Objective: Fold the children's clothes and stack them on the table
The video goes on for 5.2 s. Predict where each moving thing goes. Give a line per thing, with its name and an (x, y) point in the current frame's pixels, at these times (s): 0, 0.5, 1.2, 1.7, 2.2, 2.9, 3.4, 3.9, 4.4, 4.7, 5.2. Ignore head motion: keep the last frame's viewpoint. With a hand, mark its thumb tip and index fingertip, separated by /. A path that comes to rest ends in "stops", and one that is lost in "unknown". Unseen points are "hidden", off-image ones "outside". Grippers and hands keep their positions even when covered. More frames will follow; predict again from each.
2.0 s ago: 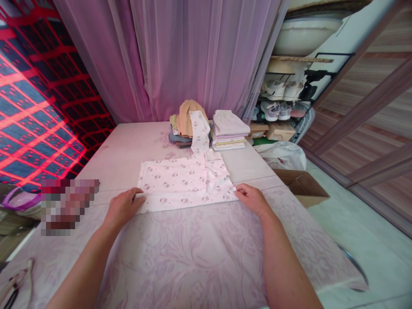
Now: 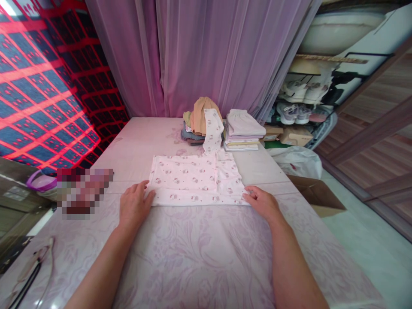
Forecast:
left hand: (153, 191)/(149, 183) (173, 192)/(171, 192) (221, 223)/(223, 202) (225, 226)/(225, 205) (229, 224)/(226, 202) (230, 222)/(226, 200) (239, 224)/(233, 201) (246, 229)/(241, 206) (238, 227)/(234, 206) stops
right hand: (245, 194)/(245, 191) (245, 189)/(245, 181) (247, 188)/(246, 180) (243, 184)/(241, 177) (252, 199)/(250, 199) (247, 194)/(247, 195) (248, 196)/(250, 199) (249, 194)/(245, 193) (237, 200)/(243, 199) (248, 202)/(243, 198) (249, 201)/(244, 198)

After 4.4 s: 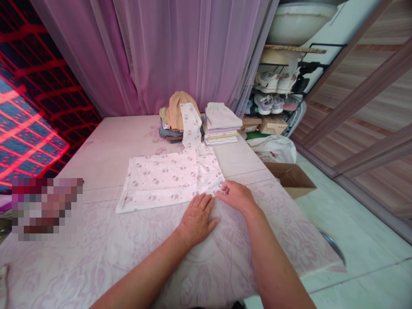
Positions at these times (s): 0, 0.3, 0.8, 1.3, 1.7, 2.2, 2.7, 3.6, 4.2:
pale pink printed children's shirt: (175, 177) (175, 177) (175, 178) (173, 178) (174, 178) (166, 178) (168, 177) (172, 177) (178, 175)
left hand: (218, 220)/(215, 200) (219, 220)/(215, 199) (219, 219)/(215, 200) (203, 206)/(204, 195) (193, 202)/(197, 194) (188, 191)/(190, 181) (165, 141)/(171, 146) (193, 182)/(195, 180) (180, 133)/(179, 133)
right hand: (218, 193)/(223, 192) (228, 194)/(223, 191) (229, 193)/(224, 191) (229, 178)/(226, 179) (212, 160)/(204, 159) (199, 138)/(196, 137) (170, 150)/(164, 151) (223, 178)/(221, 176) (221, 182)/(219, 173)

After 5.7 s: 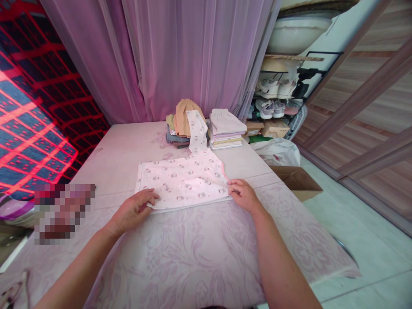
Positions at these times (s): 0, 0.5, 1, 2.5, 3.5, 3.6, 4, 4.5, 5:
left hand: (147, 208)/(151, 208) (147, 208)/(152, 208) (147, 210)/(152, 208) (184, 205)/(185, 190) (157, 201)/(162, 189) (149, 198)/(153, 190) (151, 214)/(153, 214) (151, 212)/(152, 217) (160, 203)/(163, 191)
right hand: (234, 193)/(229, 195) (232, 195)/(229, 199) (231, 196)/(230, 201) (191, 199)/(188, 187) (234, 191)/(229, 179) (235, 190)/(230, 180) (234, 191)/(229, 184) (234, 191)/(229, 184) (213, 187)/(208, 178)

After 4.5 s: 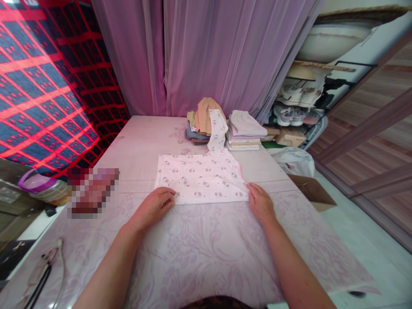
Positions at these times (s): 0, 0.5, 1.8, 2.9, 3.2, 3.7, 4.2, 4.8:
left hand: (172, 201)/(172, 205) (181, 194)/(183, 183) (188, 195)/(185, 183) unknown
right hand: (251, 192)/(245, 185) (232, 185)/(227, 176) (236, 195)/(231, 183) (226, 190)/(222, 178) (200, 195)/(198, 183) (230, 191)/(227, 181) stops

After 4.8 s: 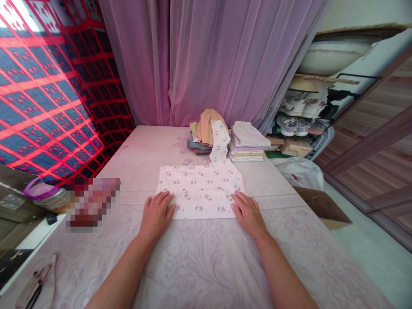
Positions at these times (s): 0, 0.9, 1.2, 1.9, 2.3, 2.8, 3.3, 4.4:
right hand: (234, 204)/(230, 196) (232, 205)/(228, 197) (230, 205)/(228, 196) (231, 205)/(229, 197) (232, 205)/(229, 197) (232, 205)/(229, 196) (233, 205)/(229, 196) (224, 140)/(225, 138)

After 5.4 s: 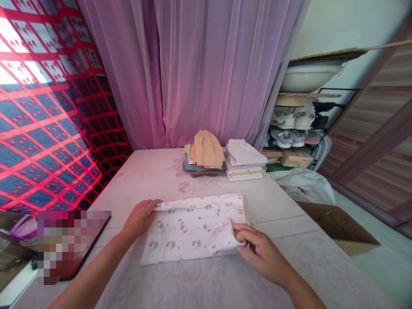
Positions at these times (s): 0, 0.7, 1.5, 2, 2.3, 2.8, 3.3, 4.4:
left hand: (153, 211)/(161, 205) (154, 214)/(160, 213) (152, 222)/(158, 222) (168, 218)/(170, 212) (166, 209)/(168, 206) (164, 207)/(165, 208) (164, 207)/(164, 208) (176, 220)/(175, 216)
right hand: (239, 247)/(240, 252) (244, 198)/(241, 192) (242, 205)/(240, 199) (240, 209)/(240, 195) (240, 211)/(238, 200) (245, 207)/(241, 205) (242, 196)/(234, 194) (240, 195)/(242, 202)

